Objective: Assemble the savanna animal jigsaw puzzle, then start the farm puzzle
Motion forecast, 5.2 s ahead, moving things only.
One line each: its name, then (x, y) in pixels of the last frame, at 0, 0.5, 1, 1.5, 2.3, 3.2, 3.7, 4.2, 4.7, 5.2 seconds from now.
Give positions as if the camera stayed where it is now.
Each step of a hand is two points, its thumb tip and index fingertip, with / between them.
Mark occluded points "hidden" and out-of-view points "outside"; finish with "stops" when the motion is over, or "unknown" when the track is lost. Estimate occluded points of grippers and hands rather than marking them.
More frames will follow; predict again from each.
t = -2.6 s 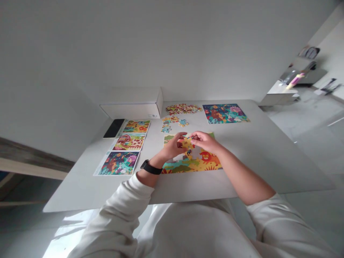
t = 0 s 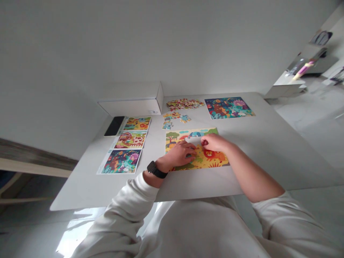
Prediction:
gray, teal and yellow puzzle piece: (168, 117) (168, 117) (168, 117) (168, 117) (168, 117) (168, 117) (168, 117) (168, 117) (169, 115) (188, 125)
light blue puzzle piece: (167, 125) (167, 125) (167, 125) (167, 125) (167, 125) (158, 126) (161, 123) stops
left hand: (195, 158)/(197, 157) (192, 150)/(195, 147) (167, 138)/(167, 133) (171, 157)/(172, 140) (168, 139)/(169, 132) (165, 135)/(163, 130) (160, 137)/(163, 131) (159, 136)/(162, 128) (163, 137)/(165, 127) (165, 134)/(167, 127)
right hand: (205, 147)/(202, 147) (205, 148)/(202, 147) (206, 140)/(204, 140) (215, 149)/(209, 136) (209, 134)/(207, 132) (207, 132)/(204, 125) (203, 130)/(200, 125) (173, 118)/(167, 113) (172, 114)/(166, 109) (191, 125)/(191, 117)

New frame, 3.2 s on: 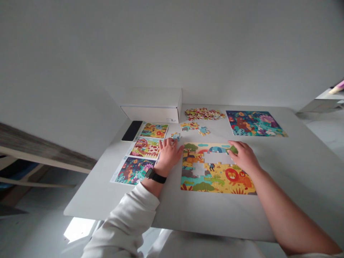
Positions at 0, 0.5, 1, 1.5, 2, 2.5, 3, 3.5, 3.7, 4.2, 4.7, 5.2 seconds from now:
gray, teal and yellow puzzle piece: (185, 126) (185, 126) (185, 126) (188, 124) (211, 141) (201, 163) (201, 164) (199, 165) (198, 166) (198, 169) stops
left hand: (182, 146)/(180, 140) (177, 147)/(180, 142) (176, 147)/(179, 138) (180, 148)/(183, 137) (184, 147)/(187, 139) (203, 162)/(199, 156) (201, 166)/(197, 163) (195, 164)/(195, 164) (193, 161)/(194, 158) (194, 169)/(196, 161) stops
right hand: (230, 150)/(226, 141) (225, 147)/(221, 141) (191, 128)/(186, 122) (190, 124)/(186, 118) (214, 142)/(214, 132) (208, 165)/(205, 155) (204, 166)/(202, 158) (204, 165)/(201, 160) (205, 164)/(202, 160) (205, 169)/(203, 165) stops

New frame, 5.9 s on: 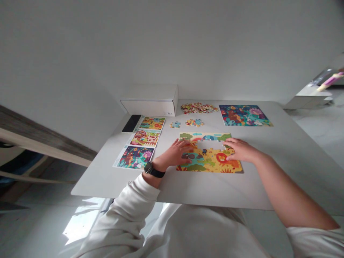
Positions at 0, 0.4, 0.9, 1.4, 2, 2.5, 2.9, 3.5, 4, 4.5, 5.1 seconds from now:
light blue puzzle piece: (175, 125) (175, 125) (175, 125) (174, 126) (185, 113) (206, 110) (206, 116) (210, 121) (214, 126) (209, 130) (215, 136)
left hand: (191, 162)/(194, 151) (192, 156)/(194, 147) (171, 124)/(175, 120) (170, 129)/(173, 121) (182, 119)/(182, 117) (210, 117)/(206, 114) (202, 117)/(198, 119) (209, 119)/(203, 122) (212, 126)/(206, 127) (205, 119)/(200, 122) (208, 134)/(207, 128)
right hand: (226, 158)/(220, 144) (224, 156)/(218, 141) (213, 146)/(207, 129) (195, 137)/(191, 119) (201, 131)/(196, 120) (208, 116)/(208, 114) (206, 121)/(208, 120) (211, 120)/(212, 119) (214, 126)/(216, 123) (210, 129)/(211, 127) (216, 135)/(216, 132)

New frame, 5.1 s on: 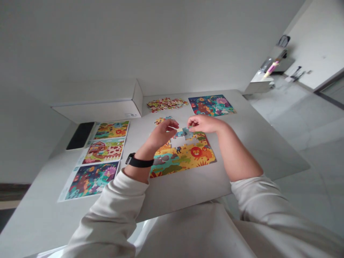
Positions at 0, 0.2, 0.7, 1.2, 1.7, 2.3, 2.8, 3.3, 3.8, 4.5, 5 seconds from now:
light blue puzzle piece: (187, 133) (191, 134) (191, 136) (192, 138) stops
orange and yellow puzzle piece: (159, 121) (159, 121) (159, 121) (159, 121) (159, 121) (159, 121) (159, 121) (159, 121) (164, 121) (180, 127) (177, 127)
left hand: (179, 132)/(177, 127) (177, 131)/(176, 126) (183, 136)/(182, 131) (189, 148)/(194, 145) (193, 153)/(195, 146) (195, 154)/(195, 145) (153, 120)/(154, 115) (131, 119)/(133, 114) (143, 119)/(144, 113) (180, 127)/(177, 126) (176, 126)/(173, 128)
right hand: (187, 132)/(188, 129) (194, 136)/(193, 132) (193, 138)/(193, 135) (194, 139)/(193, 136) (196, 136)/(195, 136) (196, 134)/(194, 134) (189, 122)/(189, 122) (166, 122)/(165, 118) (166, 119)/(167, 118) (180, 123)/(179, 118) (179, 125)/(181, 123)

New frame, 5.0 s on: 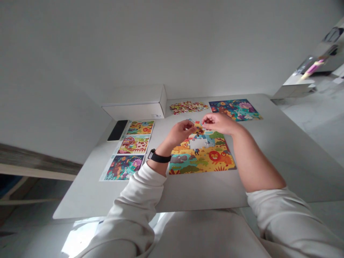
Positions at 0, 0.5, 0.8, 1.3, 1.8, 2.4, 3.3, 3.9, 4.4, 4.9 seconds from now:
orange and yellow puzzle piece: (198, 129) (194, 138) (193, 143) stops
blue and yellow puzzle piece: (189, 122) (189, 122) (189, 122) (189, 122) (189, 122) (189, 122) (189, 122) (197, 118) (196, 125) (195, 123)
left hand: (198, 127)/(194, 129) (189, 137)/(188, 138) (187, 139)/(186, 137) (185, 139)/(186, 136) (189, 144)/(190, 140) (193, 148)/(191, 140) (171, 125)/(171, 123) (185, 121)/(184, 117) (194, 123)/(190, 125) (192, 120)/(187, 123)
right hand: (200, 127)/(201, 125) (196, 138)/(196, 135) (195, 144)/(195, 142) (196, 143)/(195, 140) (197, 143)/(195, 141) (196, 145)/(194, 142) (195, 124)/(189, 121) (198, 117)/(202, 113) (198, 125)/(200, 120) (197, 131)/(196, 122)

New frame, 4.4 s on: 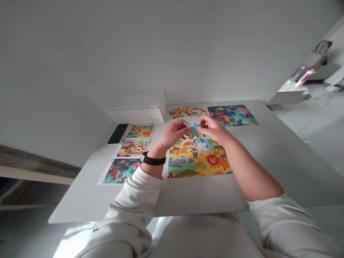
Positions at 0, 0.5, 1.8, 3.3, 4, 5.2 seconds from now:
savanna animal jigsaw puzzle: (198, 157) (198, 157) (198, 157) (198, 157) (217, 158) (238, 135)
blue and yellow puzzle piece: (195, 130) (193, 128) (199, 144) (201, 145) hidden hidden
left hand: (193, 128)/(189, 129) (191, 125)/(186, 128) (187, 138)/(190, 135) (186, 155)/(190, 148) (197, 174)/(201, 161) (227, 148)/(227, 140)
right hand: (196, 130)/(198, 125) (195, 135)/(195, 127) (202, 143)/(200, 142) (209, 145)/(204, 144) (231, 166)/(228, 160) (252, 143)/(249, 136)

